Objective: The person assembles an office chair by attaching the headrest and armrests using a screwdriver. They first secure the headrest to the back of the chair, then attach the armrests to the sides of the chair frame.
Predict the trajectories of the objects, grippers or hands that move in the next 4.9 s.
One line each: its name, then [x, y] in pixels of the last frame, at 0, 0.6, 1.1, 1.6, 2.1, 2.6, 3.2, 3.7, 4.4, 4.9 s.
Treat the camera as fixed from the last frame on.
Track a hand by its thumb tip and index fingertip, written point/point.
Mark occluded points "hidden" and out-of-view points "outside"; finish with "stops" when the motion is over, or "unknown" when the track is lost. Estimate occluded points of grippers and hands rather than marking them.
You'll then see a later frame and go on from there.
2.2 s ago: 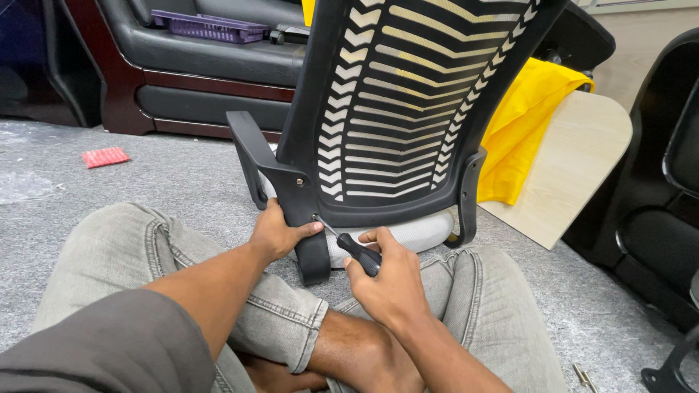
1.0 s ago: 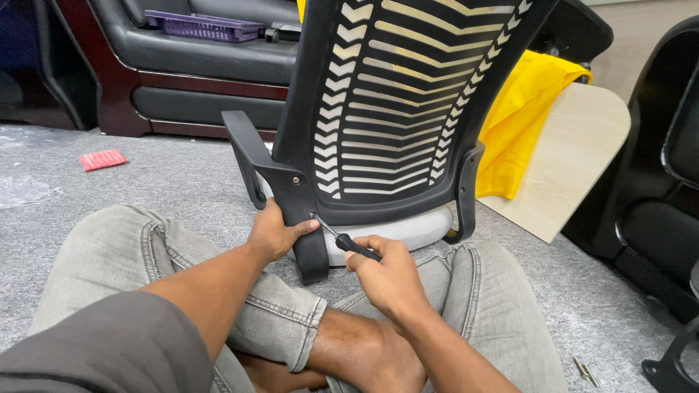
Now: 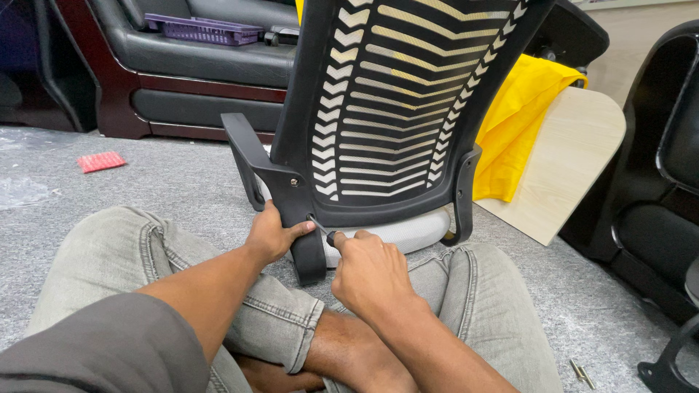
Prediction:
black-handled screwdriver: [335, 239] [342, 238] [336, 237] [349, 230] [345, 237] [346, 233] [344, 238] [352, 237] [342, 245] [337, 245]
left hand: [315, 228]/[280, 209] [315, 226]/[282, 206] [315, 227]/[282, 206] [317, 226]/[282, 208] [314, 226]/[280, 207] [315, 226]/[279, 208] [316, 224]/[284, 206] [316, 225]/[281, 206] [304, 219]/[299, 214] [304, 218]/[299, 214]
right hand: [347, 261]/[339, 238] [347, 234]/[337, 237] [344, 258]/[332, 226] [353, 239]/[364, 226] [344, 246]/[356, 230] [357, 250]/[350, 228] [342, 242]/[350, 257] [361, 261]/[360, 231] [347, 252]/[334, 250] [340, 263]/[337, 235]

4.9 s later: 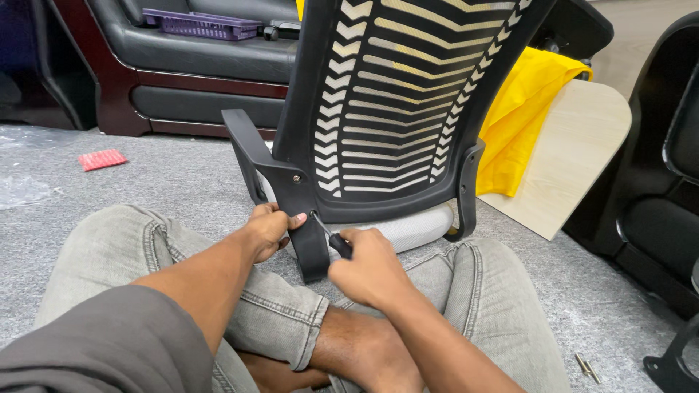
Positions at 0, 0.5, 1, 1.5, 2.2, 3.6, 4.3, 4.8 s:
black-handled screwdriver: [339, 243] [353, 222] [350, 225] [352, 226] [356, 227] [342, 237] [350, 231] [338, 240]
right hand: [341, 261]/[339, 233] [351, 228]/[371, 214] [348, 222]/[364, 214] [354, 221]/[369, 216] [360, 244]/[369, 223] [361, 260]/[341, 239] [350, 233]/[365, 224] [338, 260]/[335, 234]

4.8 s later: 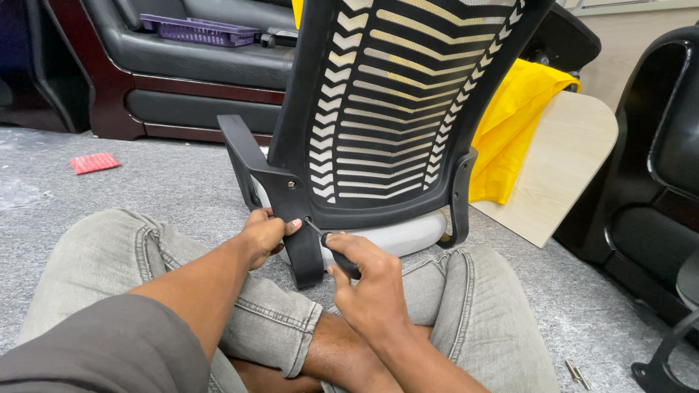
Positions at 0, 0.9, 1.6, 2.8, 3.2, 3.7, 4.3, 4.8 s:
right hand: [333, 266]/[330, 240] [342, 259]/[346, 239] [345, 254]/[338, 244] [343, 269]/[335, 242] [340, 269]/[333, 261] [350, 260]/[338, 249] [349, 254]/[336, 256] [342, 261]/[328, 253]

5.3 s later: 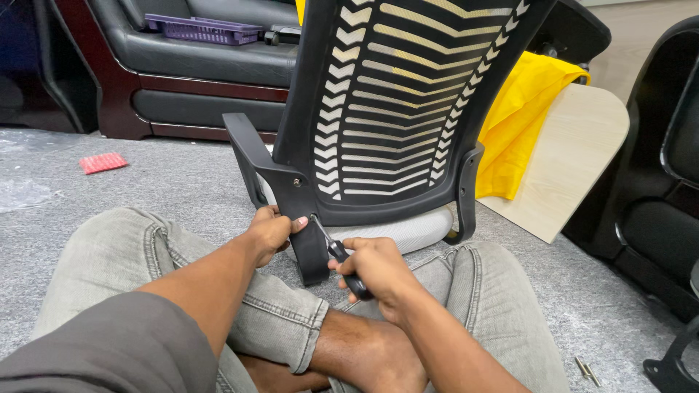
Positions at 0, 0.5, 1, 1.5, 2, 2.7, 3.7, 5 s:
right hand: [345, 267]/[338, 246] [346, 269]/[349, 251] [339, 262]/[333, 254] [349, 251]/[338, 242] [348, 261]/[343, 257] [348, 269]/[341, 251] [350, 251]/[339, 241] [355, 246]/[347, 238]

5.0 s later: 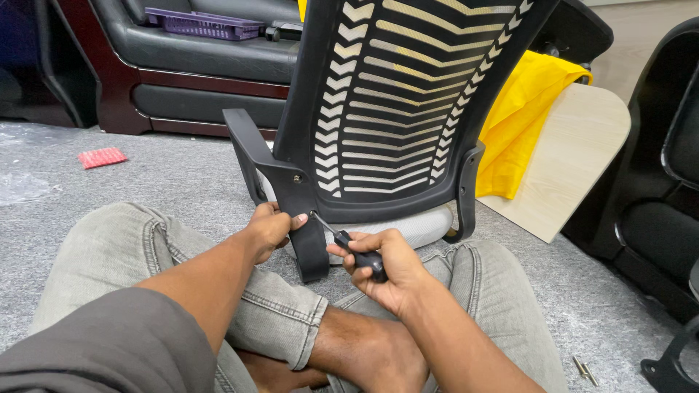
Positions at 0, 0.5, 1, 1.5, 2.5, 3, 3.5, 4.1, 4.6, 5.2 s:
right hand: [354, 244]/[346, 235] [351, 249]/[335, 243] [344, 270]/[337, 256] [348, 266]/[344, 238] [353, 247]/[340, 238] [351, 251]/[339, 239] [351, 254]/[347, 240] [351, 249]/[338, 241] [350, 269]/[347, 238] [349, 265]/[347, 238]

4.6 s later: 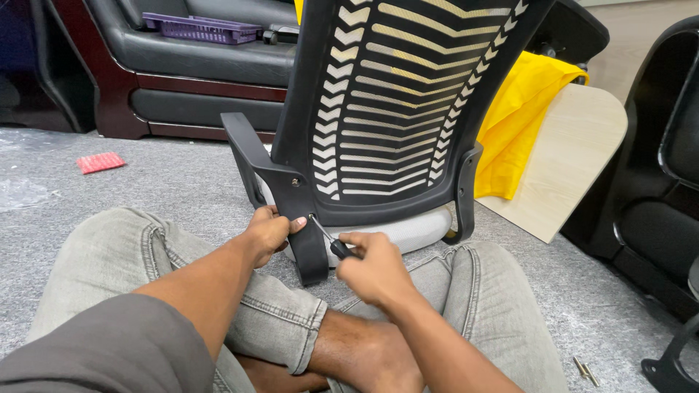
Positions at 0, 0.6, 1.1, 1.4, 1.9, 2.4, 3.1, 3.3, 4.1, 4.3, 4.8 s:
right hand: [349, 271]/[346, 240] [349, 267]/[346, 240] [364, 247]/[351, 254] [361, 255]/[354, 256] [360, 254]/[350, 259] [360, 253]/[350, 256] [342, 258]/[344, 243] [355, 249]/[348, 251] [346, 265]/[348, 237] stops

